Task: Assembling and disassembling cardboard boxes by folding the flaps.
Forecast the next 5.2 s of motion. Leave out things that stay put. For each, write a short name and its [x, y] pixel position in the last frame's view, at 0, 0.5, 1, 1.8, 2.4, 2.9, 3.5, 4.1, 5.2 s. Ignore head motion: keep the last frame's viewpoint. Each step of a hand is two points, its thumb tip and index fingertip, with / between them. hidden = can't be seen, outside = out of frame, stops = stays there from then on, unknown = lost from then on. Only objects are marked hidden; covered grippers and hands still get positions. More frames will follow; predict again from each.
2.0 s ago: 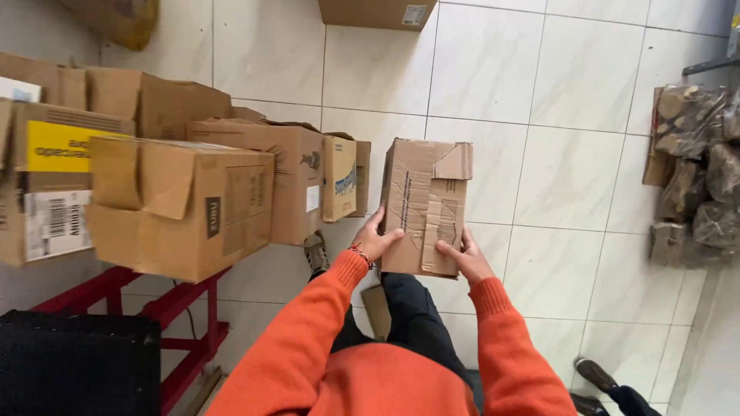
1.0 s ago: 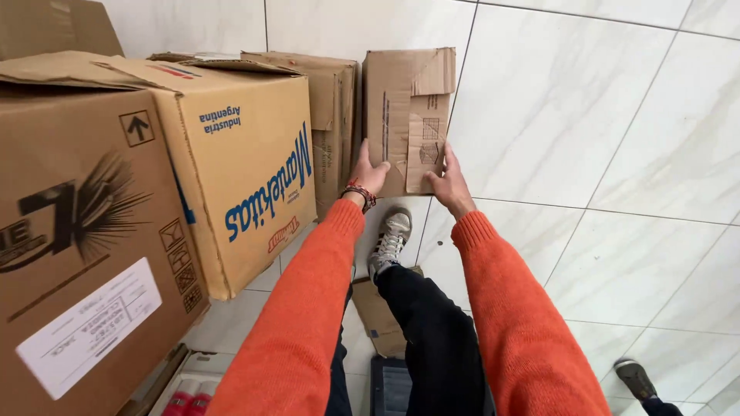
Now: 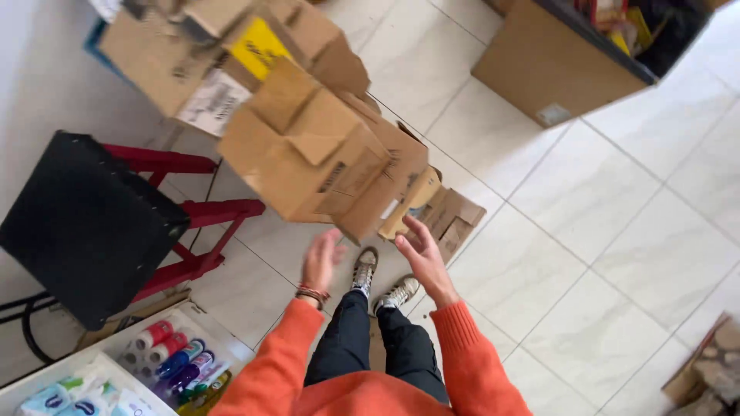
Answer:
small glossy taped brown box: [303, 148] [311, 141] [318, 151] [525, 289] [505, 261] [497, 241] stops
Mercado Libre box with yellow label and black tape: [197, 64] [197, 64] [197, 64] [197, 64] [197, 64] [197, 64] [197, 64] [197, 64] [441, 213]
left hand: [332, 236]/[340, 230] [228, 138]/[229, 138] [261, 157]/[248, 155] [477, 275]/[468, 252] [461, 264]/[459, 252] [468, 263]/[468, 247] [371, 221]/[372, 208] [112, 66]/[103, 57] [384, 227]/[366, 174]
right hand: [398, 238]/[407, 215] [339, 155]/[390, 134] [374, 140]/[401, 136] [539, 303]/[560, 296] [509, 270]/[522, 272] [494, 271]/[513, 274] [389, 231]/[397, 204] [288, 42]/[332, 24] [531, 291]/[517, 247]

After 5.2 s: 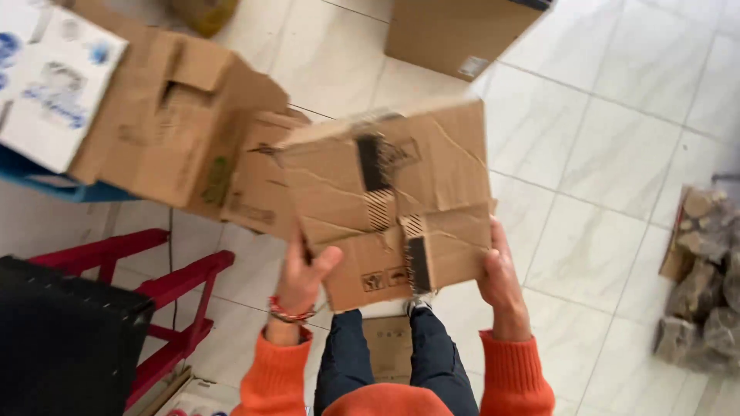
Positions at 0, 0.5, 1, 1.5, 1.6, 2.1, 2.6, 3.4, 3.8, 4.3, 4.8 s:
Mercado Libre box with yellow label and black tape: [391, 206] [489, 238] [499, 221] [504, 215] stops
brown TopLine box: [260, 173] [260, 173] [260, 173] [260, 173] [260, 173] [260, 173] [316, 175] [347, 225] [463, 212] [495, 253] [445, 259]
left hand: [336, 245]/[298, 196] [462, 242]/[444, 216] [465, 232]/[455, 209] [461, 245]/[446, 224] [453, 248]/[439, 228] [338, 267]/[338, 264] [254, 218]/[267, 215] [317, 285]/[284, 267] [422, 250]/[394, 205] [440, 225]/[439, 201] [407, 211]/[391, 209]
right hand: [504, 249]/[478, 209] [511, 254]/[517, 250] [503, 244]/[514, 236] [500, 247]/[520, 241] [496, 248]/[516, 241] [410, 206]/[423, 193] [372, 126]/[359, 137] [411, 204]/[407, 184] [498, 231]/[500, 206] [546, 266]/[555, 247] [468, 284]/[474, 267]

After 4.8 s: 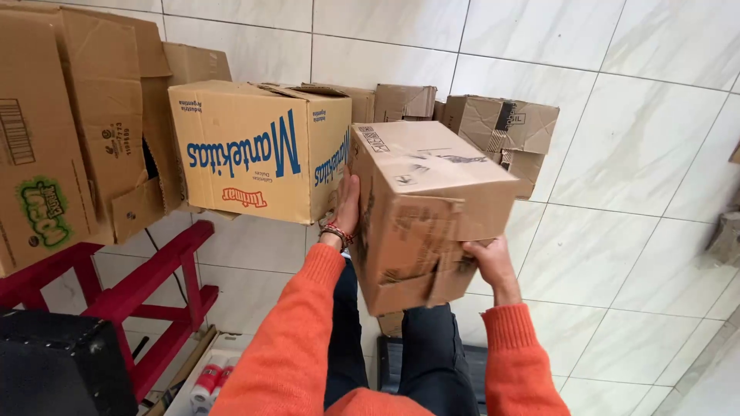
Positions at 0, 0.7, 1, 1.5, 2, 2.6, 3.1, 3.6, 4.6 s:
brown TopLine box: [428, 214] [434, 156] [424, 154] [403, 154] [415, 153] [412, 148] stops
brown box with green logo: [40, 144] [40, 144] [40, 144] [40, 144] [40, 144] [40, 144] [40, 144] [106, 150] [532, 146]
left hand: [358, 171]/[346, 162] [386, 133]/[377, 132] [396, 154]/[374, 131] [384, 183]/[354, 162] [388, 187]/[362, 163] [236, 215]/[218, 201] outside [18, 257]/outside [490, 198]/[472, 160]
right hand: [460, 241]/[468, 216] [450, 157]/[468, 139] [436, 163]/[467, 141] [413, 171]/[439, 149] [440, 167]/[462, 159] [302, 165]/[328, 128] outside/[103, 140] [97, 187]/[161, 124] [565, 194]/[561, 175]

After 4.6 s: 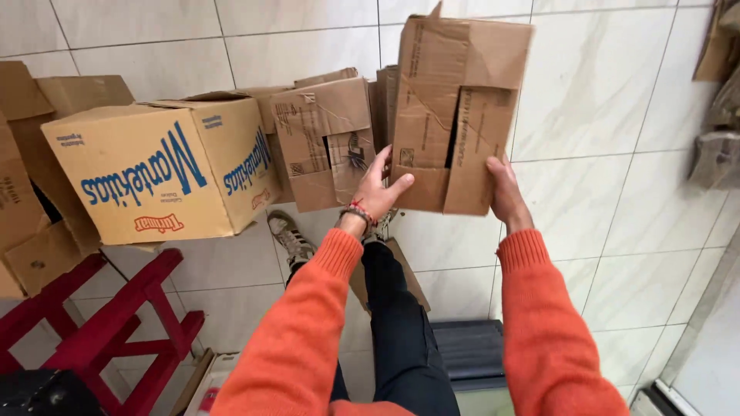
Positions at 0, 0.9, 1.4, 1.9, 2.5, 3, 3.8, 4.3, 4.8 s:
brown box with green logo: [457, 116] [481, 108] stops
yellow Mantekitas box: [168, 171] [168, 171] [168, 171] [168, 171] [177, 168] [187, 286] [165, 215] [158, 181] [163, 182]
left hand: [413, 181]/[391, 144] [218, 197]/[209, 178] [39, 288]/[50, 281] [101, 264]/[125, 251] [150, 218]/[150, 216] [145, 348]/[139, 313] [177, 274]/[181, 266] [159, 241]/[177, 243] [150, 246]/[148, 252]
right hand: [493, 161]/[492, 140] [303, 168]/[353, 132] [27, 260]/[67, 206] [87, 239]/[111, 195] [239, 201]/[276, 188] [284, 293]/[312, 245] [139, 174]/[142, 134] [137, 162]/[124, 99] [190, 215]/[232, 173]

